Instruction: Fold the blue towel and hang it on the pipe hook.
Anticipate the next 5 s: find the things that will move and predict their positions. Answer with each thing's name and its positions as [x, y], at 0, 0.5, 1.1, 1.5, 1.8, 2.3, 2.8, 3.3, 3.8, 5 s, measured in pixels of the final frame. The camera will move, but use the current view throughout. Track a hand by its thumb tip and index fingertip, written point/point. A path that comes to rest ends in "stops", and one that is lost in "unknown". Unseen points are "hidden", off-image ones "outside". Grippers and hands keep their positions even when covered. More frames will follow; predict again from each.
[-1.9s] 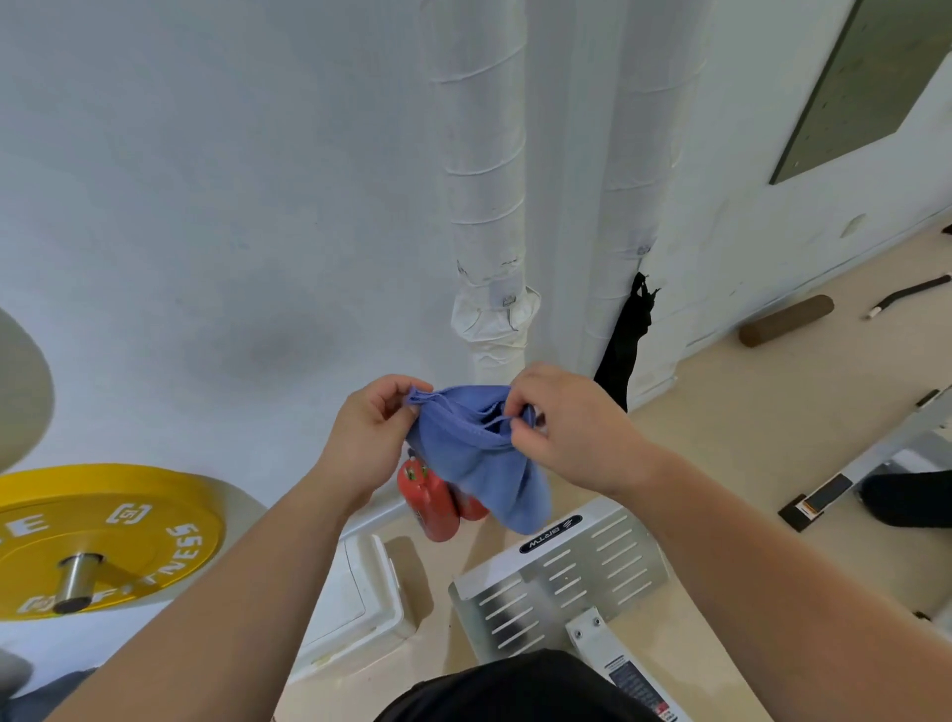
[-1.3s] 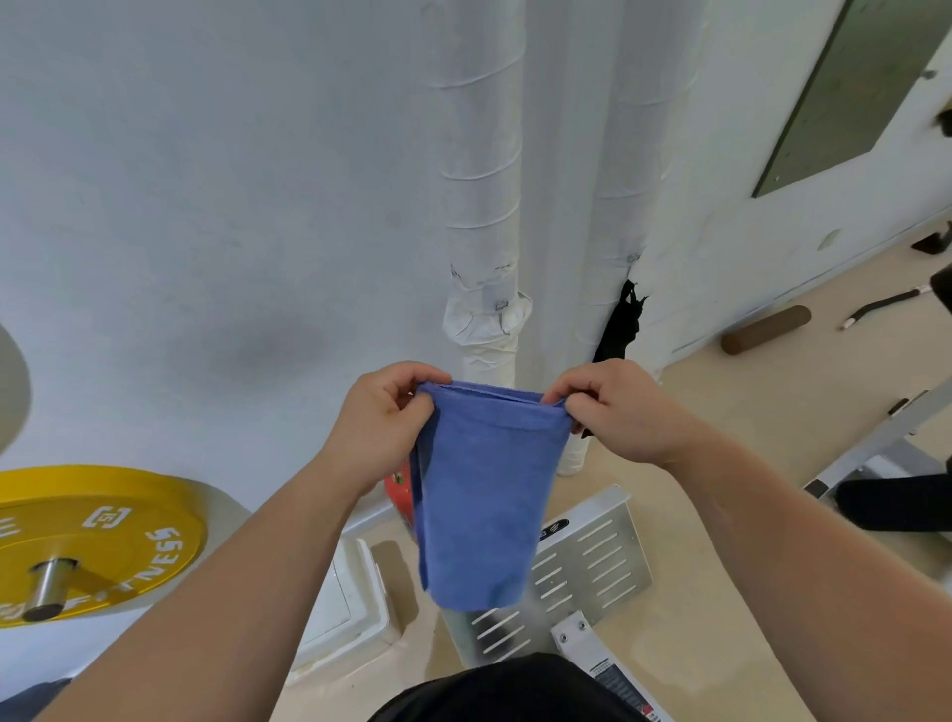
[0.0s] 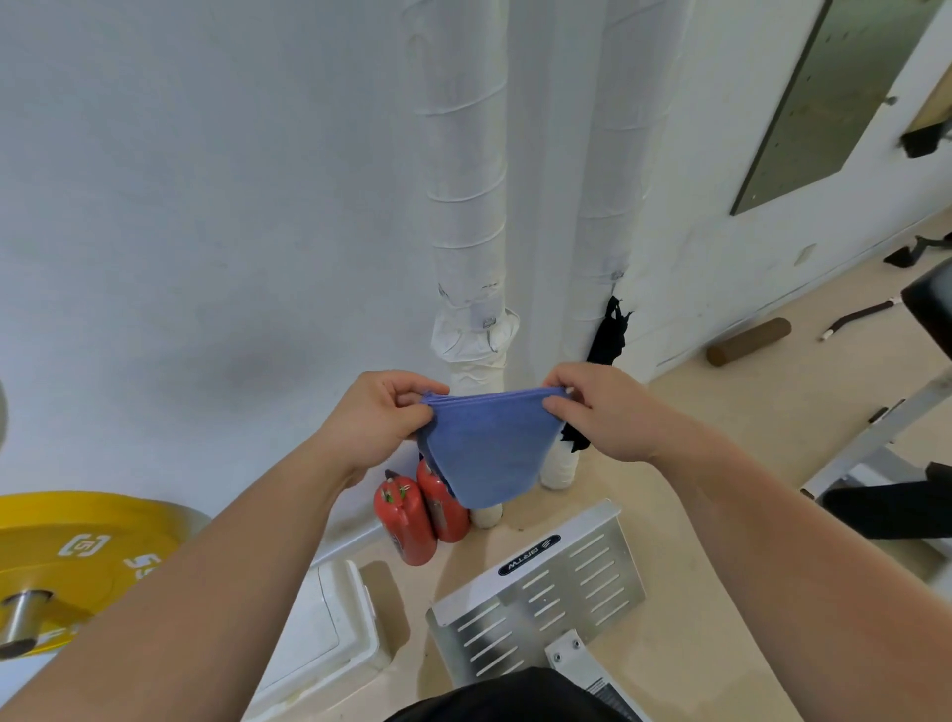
blue towel: [491, 444] [520, 480] [491, 444] [479, 467] [494, 472] [497, 461] [494, 481] [505, 469] [516, 435] [568, 423]
left hand: [421, 411]/[447, 395] [513, 424]/[515, 412] [463, 366]/[469, 343] [383, 393]/[407, 347] [385, 434]/[417, 431] [472, 438]/[494, 421] [485, 450]/[500, 439] [485, 451]/[505, 386] [491, 445]/[451, 383] [542, 395]/[538, 366]
right hand: [548, 399]/[550, 406] [529, 395]/[511, 349] [537, 482]/[537, 466] [566, 509]/[561, 505] [592, 447]/[582, 440] [513, 435]/[511, 416] [491, 445]/[494, 402] [508, 411]/[508, 388] [550, 358]/[564, 340] [603, 368]/[594, 377]

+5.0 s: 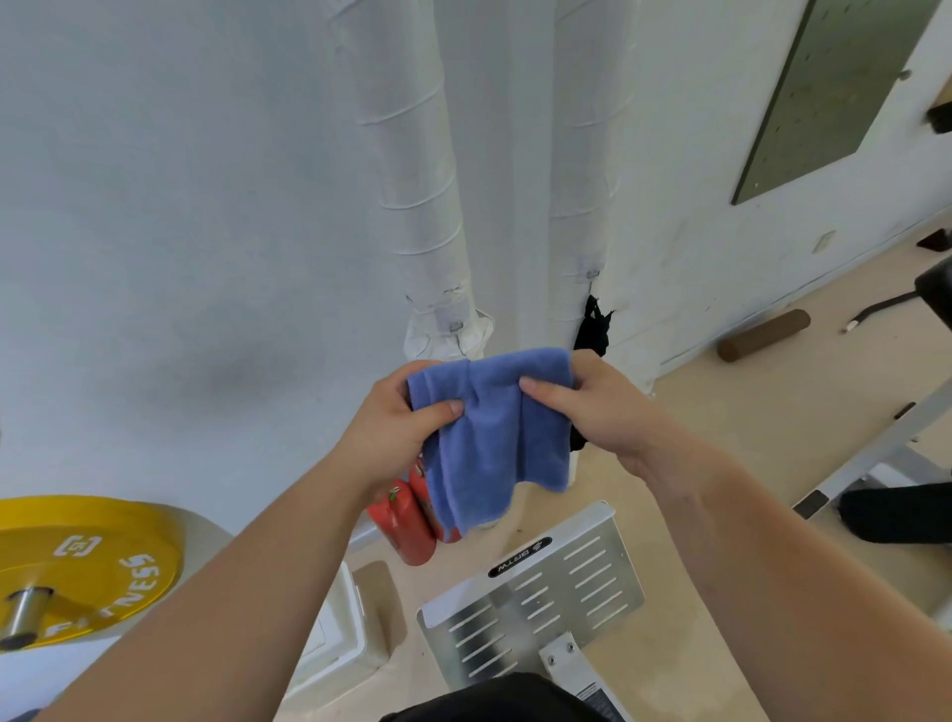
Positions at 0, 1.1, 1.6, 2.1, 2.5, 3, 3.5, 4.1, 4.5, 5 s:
blue towel: [491, 432] [497, 404] [461, 406] [437, 388] [455, 350] [455, 343] stops
left hand: [462, 403]/[463, 374] [449, 408]/[450, 374] [421, 388]/[430, 391] [398, 376]/[397, 372] [430, 355]/[422, 343] [438, 353]/[427, 341] [433, 353]/[425, 340] [434, 357]/[425, 347] [440, 352]/[417, 325] [451, 348]/[453, 334]
right hand: [526, 375]/[521, 384] [544, 415]/[532, 378] [511, 390]/[480, 387] [440, 381]/[446, 368] [475, 340]/[476, 321] [482, 337]/[482, 315] [465, 345]/[480, 311] [469, 350]/[468, 330] [478, 332]/[480, 319] [479, 339]/[475, 340]

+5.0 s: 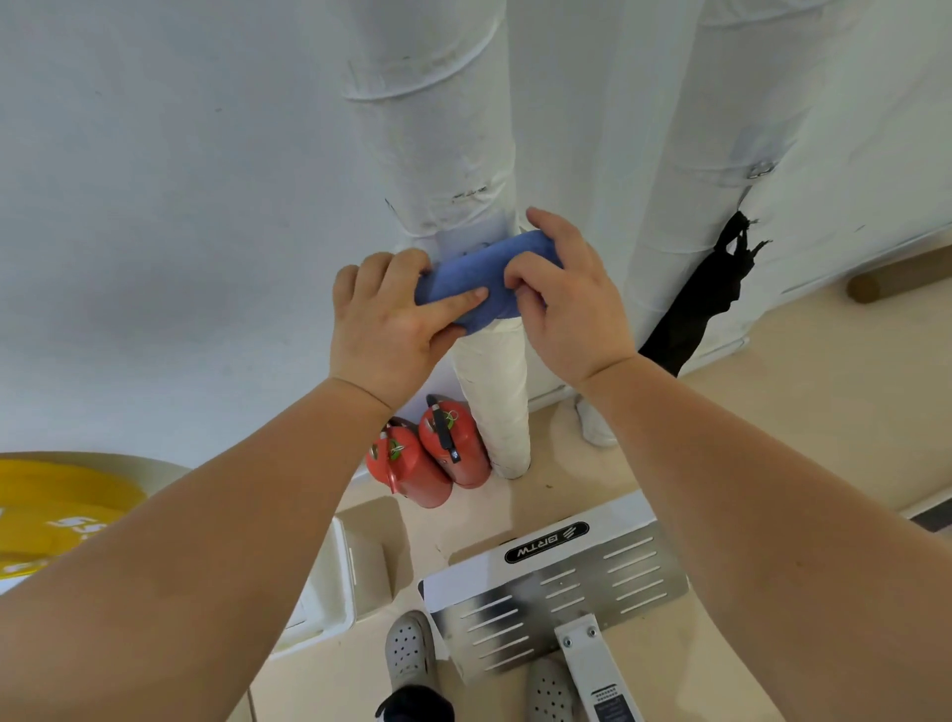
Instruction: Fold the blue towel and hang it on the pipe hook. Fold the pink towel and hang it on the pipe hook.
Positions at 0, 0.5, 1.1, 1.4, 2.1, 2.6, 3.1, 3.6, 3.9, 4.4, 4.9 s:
left hand: [467, 305]/[473, 280] [453, 302]/[473, 280] [461, 373]/[484, 292] [444, 380]/[470, 287] [478, 696]/[523, 582] outside outside outside unknown
right hand: [520, 293]/[514, 292] [511, 304]/[520, 289] [532, 360]/[527, 298] [526, 370]/[542, 271] outside/[674, 677] outside outside unknown

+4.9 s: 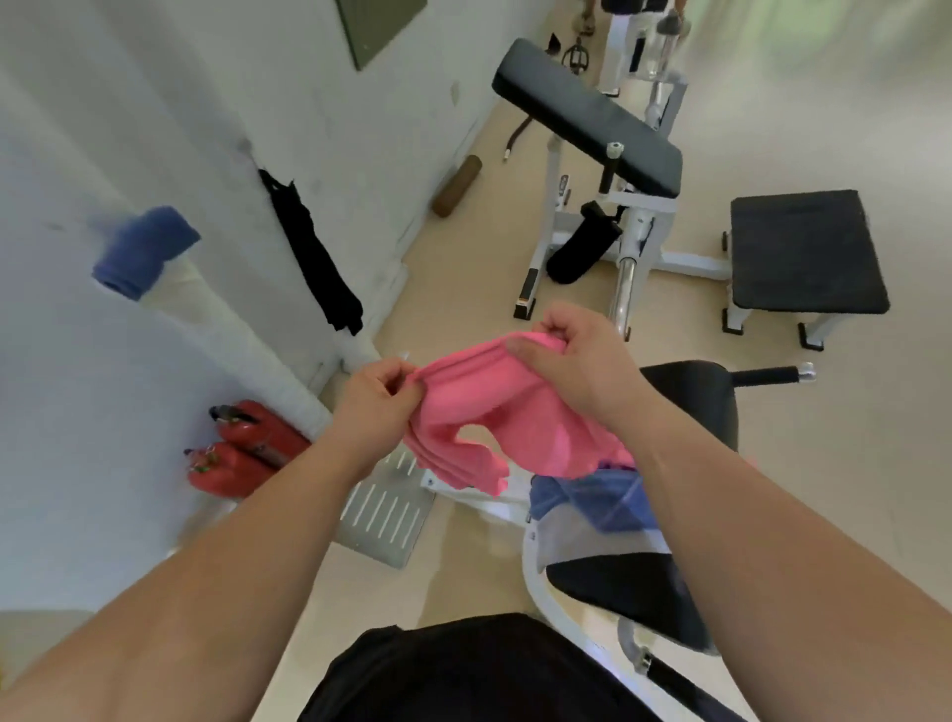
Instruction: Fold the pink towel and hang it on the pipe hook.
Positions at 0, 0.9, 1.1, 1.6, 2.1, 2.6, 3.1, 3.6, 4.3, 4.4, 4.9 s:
pink towel: [509, 406] [151, 468] [100, 489] [110, 408] [102, 372] [67, 339] [81, 400] [104, 357] [101, 381] [120, 373] [124, 337]
left hand: [419, 386]/[430, 392] [26, 495]/[7, 508] [23, 475]/[15, 475] [79, 397]/[49, 363] [52, 331]/[28, 310] [15, 302]/outside [28, 326]/outside [50, 327]/[16, 301] outside outside outside
right hand: [512, 342]/[542, 353] [191, 360]/[198, 378] [122, 426]/[88, 444] [92, 369]/[69, 352] [58, 328]/[23, 311] [41, 296]/[17, 294] [48, 334]/[42, 324] [48, 326]/[49, 286] [219, 357]/[231, 355] [223, 326]/[230, 328] [151, 238]/[178, 237]

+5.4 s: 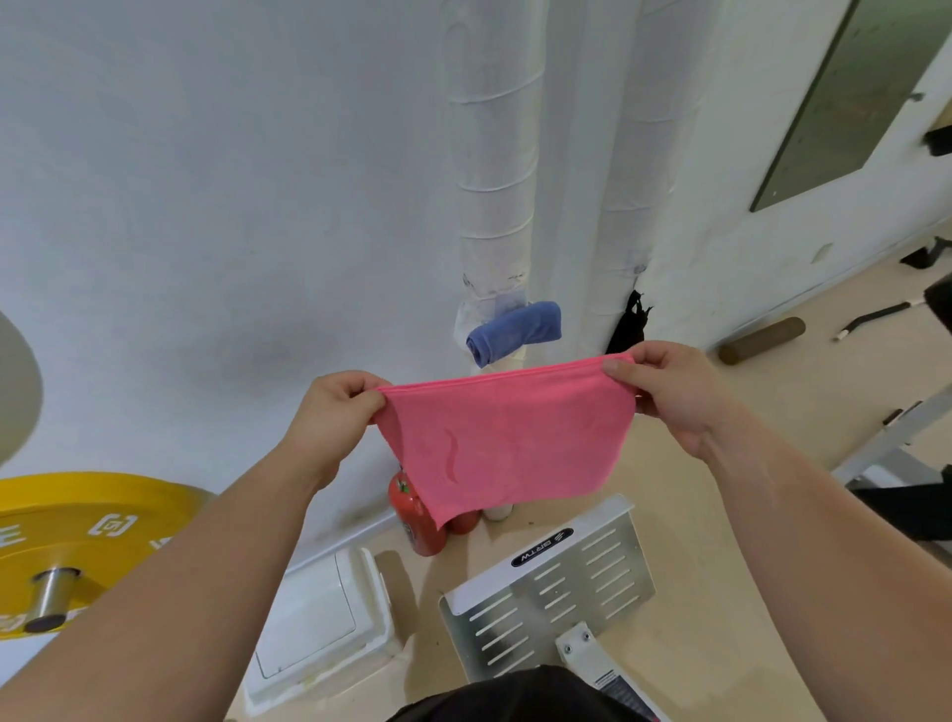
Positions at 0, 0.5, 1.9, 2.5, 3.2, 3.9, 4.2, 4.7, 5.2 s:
pink towel: [506, 435] [485, 463] [482, 445] [519, 457] [485, 449] [496, 479] [502, 459] [496, 446] [505, 418]
left hand: [376, 404]/[397, 403] [437, 401]/[448, 395] [428, 398]/[448, 391] [524, 397]/[525, 382] [410, 349]/[421, 312] [418, 449]/[443, 423] [469, 451]/[496, 421] [464, 448]/[494, 398] [485, 401]/[494, 375]
right hand: [602, 366]/[608, 372] [534, 399]/[537, 389] [529, 419]/[547, 412] [529, 381]/[533, 344] [539, 477]/[522, 421] [551, 464]/[546, 437] [511, 438]/[535, 387] [513, 436]/[498, 390] [497, 431]/[486, 388]

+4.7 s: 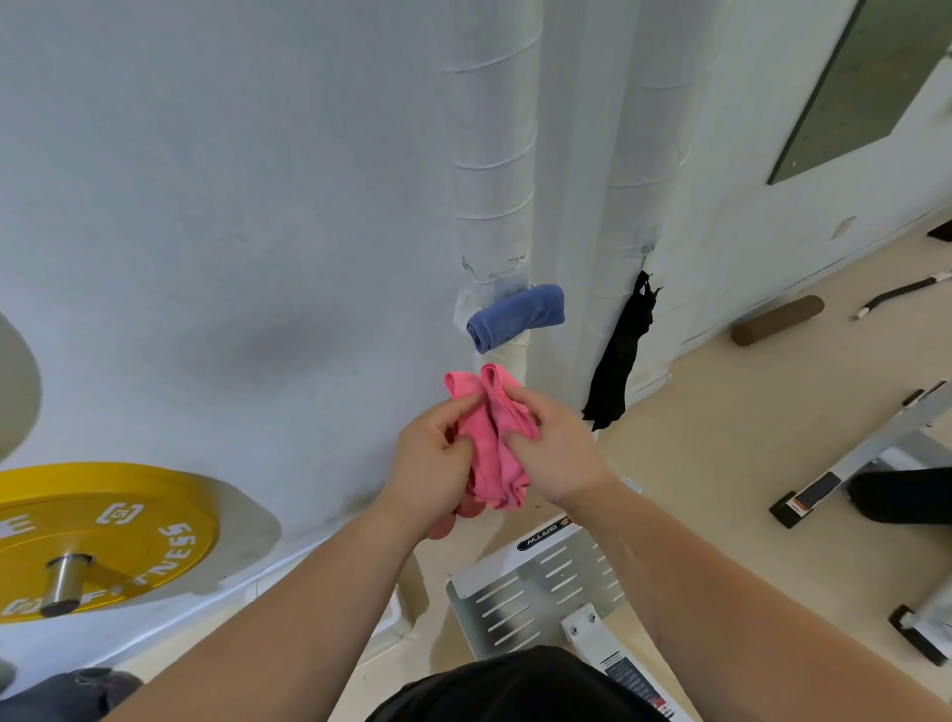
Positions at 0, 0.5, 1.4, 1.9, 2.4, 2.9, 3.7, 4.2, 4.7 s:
pink towel: [492, 438] [500, 409] [510, 450] [501, 415] [557, 346] [509, 174] outside outside outside
left hand: [459, 440]/[489, 388] [479, 392]/[489, 364] [475, 445]/[467, 366] [436, 400]/[420, 355] [514, 374]/[529, 322] [455, 183]/[450, 173] outside outside outside
right hand: [510, 427]/[494, 380] [492, 423]/[480, 379] [511, 401]/[504, 394] [547, 408]/[530, 383] [588, 367]/[581, 302] [550, 159]/[553, 147] outside outside outside

